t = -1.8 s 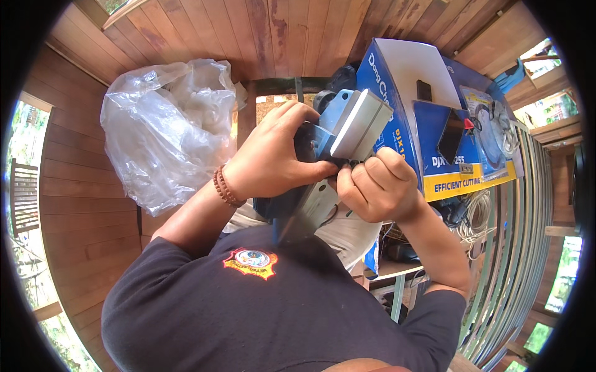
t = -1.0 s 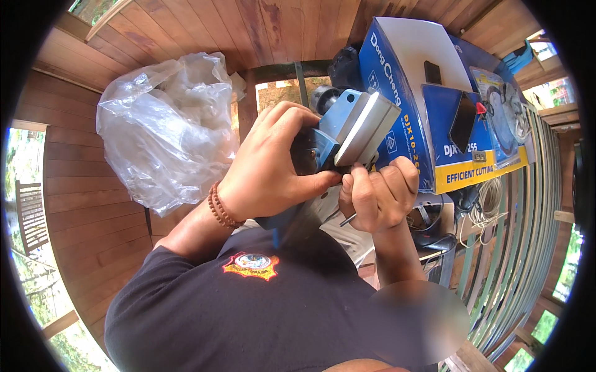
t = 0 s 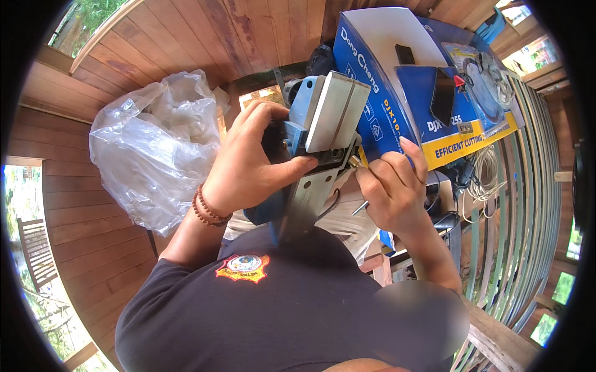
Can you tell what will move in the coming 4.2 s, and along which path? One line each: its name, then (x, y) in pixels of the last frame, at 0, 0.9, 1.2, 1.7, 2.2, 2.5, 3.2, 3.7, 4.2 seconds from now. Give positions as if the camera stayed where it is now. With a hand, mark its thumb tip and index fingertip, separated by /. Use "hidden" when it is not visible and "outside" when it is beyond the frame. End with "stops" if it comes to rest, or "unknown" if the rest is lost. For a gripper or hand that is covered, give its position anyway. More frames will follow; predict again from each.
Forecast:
blue electric hand planer: (309, 153) (306, 160) (302, 161) (307, 152) (305, 149) (314, 150) (327, 160) (325, 160) (273, 153)
metal T-handle socket wrench: (365, 181) (358, 190) (350, 194) (353, 192) (340, 196) (363, 179) (372, 192) (355, 169) (323, 150)
left hand: (304, 161)/(288, 115) (304, 169)/(286, 121) (300, 171)/(284, 121) (304, 172)/(290, 120) (300, 167)/(289, 115) (311, 169)/(299, 114) (304, 153)/(312, 128) (294, 148)/(311, 124) (283, 99)/(277, 55)
right hand: (361, 180)/(361, 175) (345, 164)/(352, 160) (343, 161)/(349, 158) (353, 153)/(353, 155) (340, 165)/(339, 161) (351, 161)/(356, 159) (363, 165)/(363, 161) (339, 151)/(331, 153) (317, 139)/(315, 135)

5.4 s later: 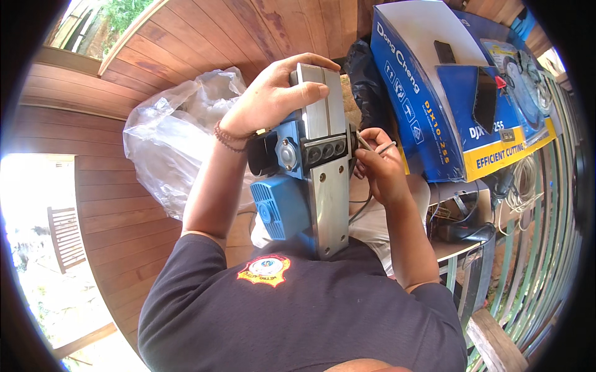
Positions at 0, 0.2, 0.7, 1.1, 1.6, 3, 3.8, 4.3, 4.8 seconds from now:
blue electric hand planer: (307, 160) (306, 161) (313, 163) (317, 164) (320, 164) (329, 174) (325, 172) (325, 170) (321, 184)
metal T-handle socket wrench: (373, 150) (385, 153) (359, 179) (349, 161) (364, 178) (366, 202) (391, 185) (385, 196) (389, 197)
left hand: (324, 90)/(336, 73) (323, 90)/(335, 74) (340, 92)/(348, 77) (348, 95)/(353, 81) (351, 96)/(355, 79) (358, 109)/(357, 84) (356, 109)/(353, 81) (352, 112)/(356, 82) (358, 121)/(353, 92)
right hand: (358, 148)/(359, 136) (372, 155)/(372, 143) (354, 177)/(348, 163) (353, 169)/(350, 169) (345, 168)/(357, 161) (361, 206)/(357, 192) (370, 173)/(362, 160) (371, 187)/(359, 170) (377, 186)/(363, 174)

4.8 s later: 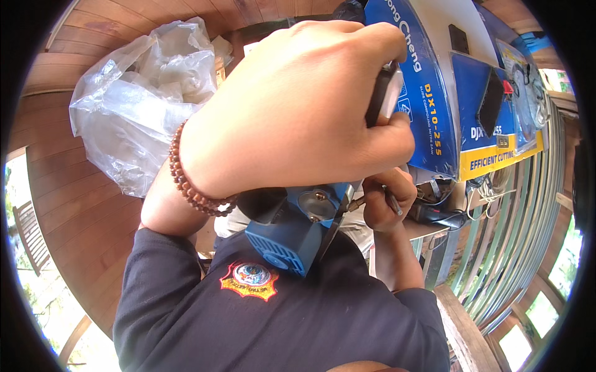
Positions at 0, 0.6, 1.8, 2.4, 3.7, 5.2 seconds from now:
blue electric hand planer: (312, 197) (311, 183) (312, 161) (314, 161) (309, 162) (317, 160)
metal T-handle socket wrench: (382, 197) (377, 197) (382, 182) (379, 189) (368, 191) (369, 198)
left hand: (375, 114)/(372, 69) (364, 96)/(370, 50) (373, 81)/(372, 51) (372, 85)/(371, 55) (361, 80)/(365, 49) (377, 88)/(382, 61)
right hand: (366, 180)/(355, 168) (362, 180)/(354, 161) (380, 178)/(375, 179) (363, 170)/(369, 166) (346, 181)/(359, 174) (348, 186)/(364, 186)

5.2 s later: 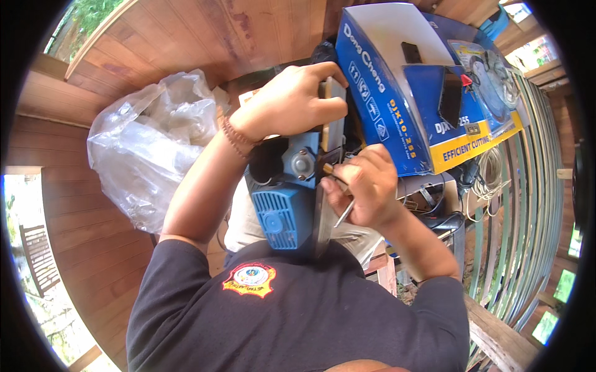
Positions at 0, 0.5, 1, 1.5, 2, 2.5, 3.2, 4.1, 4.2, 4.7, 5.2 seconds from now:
blue electric hand planer: (303, 167) (318, 168) (311, 181) (309, 182) (302, 172) (300, 170) (304, 172) (298, 171) (297, 170) (253, 144) (303, 173)
metal T-handle socket wrench: (345, 186) (362, 197) (355, 194) (359, 189) (360, 181) (338, 163) (356, 178) (332, 172) (334, 169) (362, 197) (374, 201)
left hand: (335, 105)/(339, 87) (338, 105)/(341, 87) (337, 115)/(333, 88) (329, 116)/(330, 89) (325, 106)/(326, 83) (326, 106)/(330, 87) (332, 109)/(334, 89) (320, 110)/(326, 92) (317, 108)/(326, 89) (256, 69)/(274, 59) (298, 102)/(333, 48)
right hand: (327, 181)/(338, 176) (331, 163)/(349, 169) (337, 177)/(347, 184) (337, 175)/(350, 190) (342, 175)/(351, 170) (336, 172)/(340, 169) (329, 177)/(343, 168) (319, 177)/(331, 181) (322, 177)/(333, 179) (358, 197)/(357, 191) (325, 210)/(320, 181)

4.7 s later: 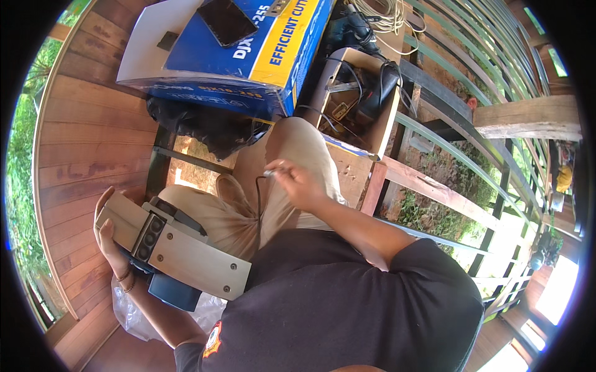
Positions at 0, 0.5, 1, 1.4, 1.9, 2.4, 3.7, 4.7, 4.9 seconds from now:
blue electric hand planer: (163, 246) (176, 248) (217, 197) (239, 183) (208, 185) (212, 160) (313, 159) (325, 181) (326, 186)
metal T-handle socket wrench: (272, 173) (273, 172) (274, 170) (300, 169) (285, 166) (263, 60) (239, 64) stops
left hand: (107, 220)/(111, 194) (98, 260)/(85, 191) (152, 178)/(141, 119) (218, 218)/(207, 173) (174, 207)/(189, 178) (174, 167)/(200, 147) (286, 162)/(296, 104) (314, 159)/(330, 111) (312, 168)/(331, 116)
right hand: (272, 174)/(269, 170) (238, 233)/(223, 210) (255, 216)/(246, 180) (274, 215)/(273, 178) (254, 229)/(264, 180) (268, 80)/(263, 71) (370, 172)/(360, 151) (360, 209)/(372, 172) (359, 215)/(374, 175)

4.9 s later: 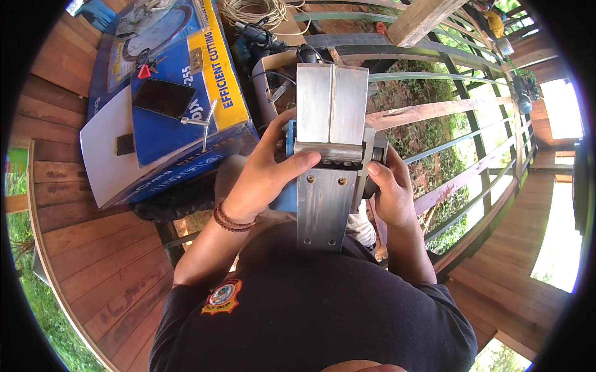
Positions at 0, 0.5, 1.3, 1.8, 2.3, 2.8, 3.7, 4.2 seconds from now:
blue electric hand planer: (332, 162) (337, 171) (339, 177) (337, 178) (337, 165) (333, 149) (310, 135) (335, 138)
small metal planer blade with slotted plate: (196, 60) (196, 60) (196, 60) (196, 60) (196, 60) (196, 60) (215, 51) (375, 125)
left hand: (318, 154)/(300, 114) (325, 169)/(303, 119) (327, 176)/(304, 122) (324, 174)/(304, 123) (320, 165)/(303, 118) (320, 147)/(301, 110) (282, 132)/(266, 114) (311, 133)/(291, 110)
right hand: (369, 162)/(356, 133) (371, 178)/(363, 141) (381, 177)/(371, 146) (380, 179)/(369, 145) (380, 167)/(371, 140) (387, 11)/outside (214, 61)/(216, 40) (370, 150)/(391, 112)

